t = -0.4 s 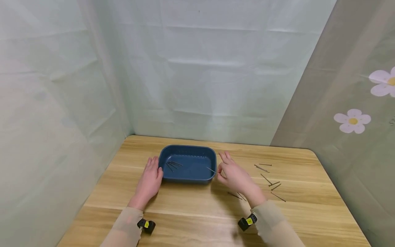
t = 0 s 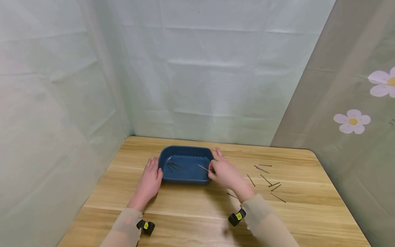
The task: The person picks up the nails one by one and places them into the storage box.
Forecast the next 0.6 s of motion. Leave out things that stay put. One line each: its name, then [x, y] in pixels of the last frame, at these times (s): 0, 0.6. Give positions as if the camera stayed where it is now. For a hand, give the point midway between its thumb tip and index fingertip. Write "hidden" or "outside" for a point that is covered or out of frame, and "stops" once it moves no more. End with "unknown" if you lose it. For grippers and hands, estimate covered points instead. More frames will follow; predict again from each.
thin dark metal nail: [204, 168] [195, 165]
right hand: [205, 173] [195, 169]

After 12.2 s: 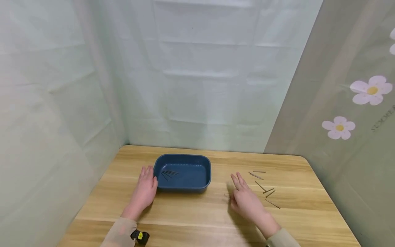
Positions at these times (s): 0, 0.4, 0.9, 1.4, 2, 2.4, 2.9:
thin dark metal nail: [228, 196] [225, 193] [218, 183] [201, 176] [190, 175] stops
right hand: [230, 202] [226, 198] [217, 187] [200, 180] [190, 180] stops

